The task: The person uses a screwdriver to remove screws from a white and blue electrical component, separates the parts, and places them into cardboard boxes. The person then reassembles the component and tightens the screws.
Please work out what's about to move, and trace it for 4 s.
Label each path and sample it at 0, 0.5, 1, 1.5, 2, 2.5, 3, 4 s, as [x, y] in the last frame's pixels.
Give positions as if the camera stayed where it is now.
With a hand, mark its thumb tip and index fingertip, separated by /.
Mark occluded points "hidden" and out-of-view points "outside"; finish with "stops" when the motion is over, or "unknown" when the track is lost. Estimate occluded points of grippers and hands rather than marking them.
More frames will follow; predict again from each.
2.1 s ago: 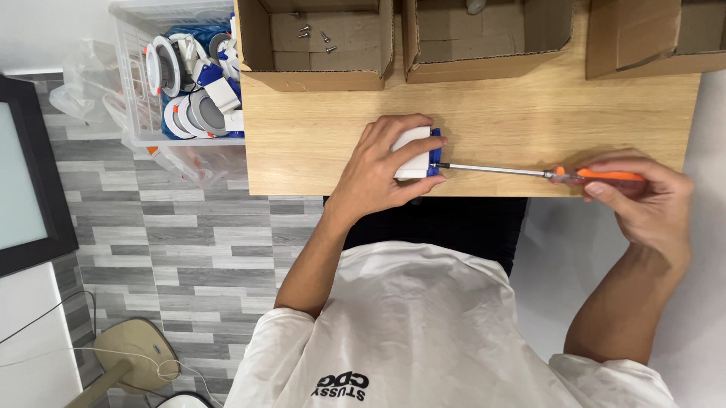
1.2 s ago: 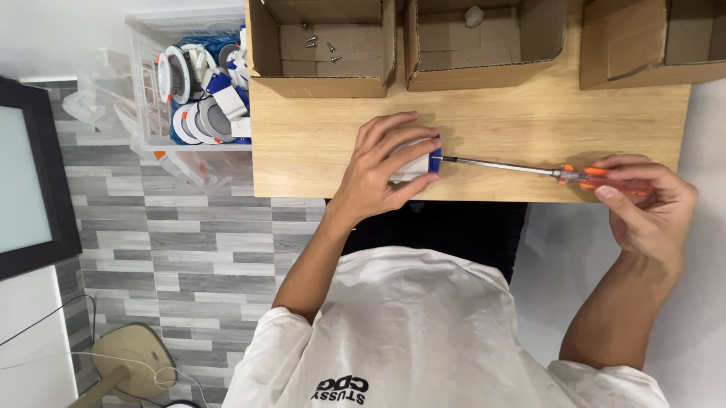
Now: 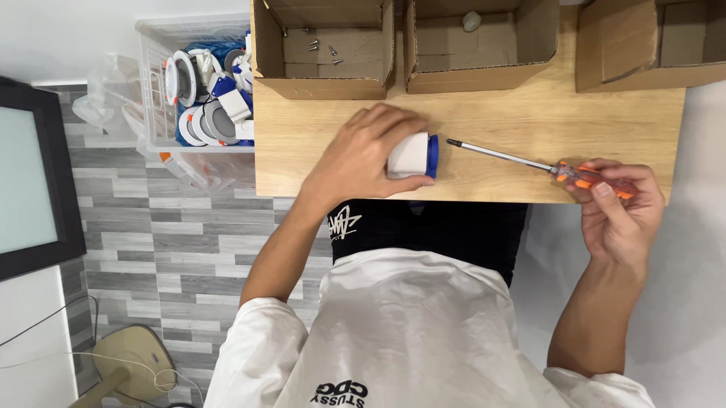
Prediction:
orange-handled screwdriver: [554, 170] [565, 176] [552, 189] stops
white and blue electrical component: [413, 155] [427, 145] [426, 155] stops
left hand: [432, 183]/[427, 124] [435, 165]/[443, 142] [441, 173]/[440, 160] [436, 171]/[444, 160] stops
right hand: [597, 185]/[605, 178] [618, 188]/[622, 182] [614, 195]/[617, 190] [614, 193]/[616, 188] [614, 194]/[612, 189] [610, 195]/[605, 187] [597, 195]/[595, 183] [587, 198]/[602, 186]

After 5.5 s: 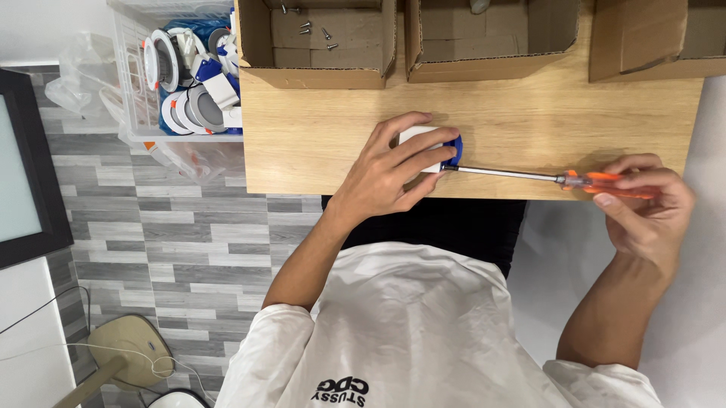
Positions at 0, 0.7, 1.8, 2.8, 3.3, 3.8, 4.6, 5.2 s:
orange-handled screwdriver: [559, 179] [555, 177] [556, 181] [559, 179] [557, 178] [561, 184] [584, 196] [587, 164]
small silver screw: [444, 168] [443, 167] [442, 167] [443, 165] [441, 165] [443, 165] [364, 81] hidden
left hand: [439, 166]/[453, 151] [439, 166]/[452, 152] [439, 167]/[451, 154] [439, 169]/[451, 155] [437, 168]/[449, 156] [439, 164]/[446, 157] [367, 85]/[355, 98] [454, 177]/[442, 122]
right hand: [599, 197]/[623, 183] [589, 198]/[618, 180] [612, 175]/[608, 177] [597, 200]/[632, 179] [600, 197]/[618, 185] [602, 195]/[614, 182] [635, 215]/[643, 200] [636, 199]/[649, 190]

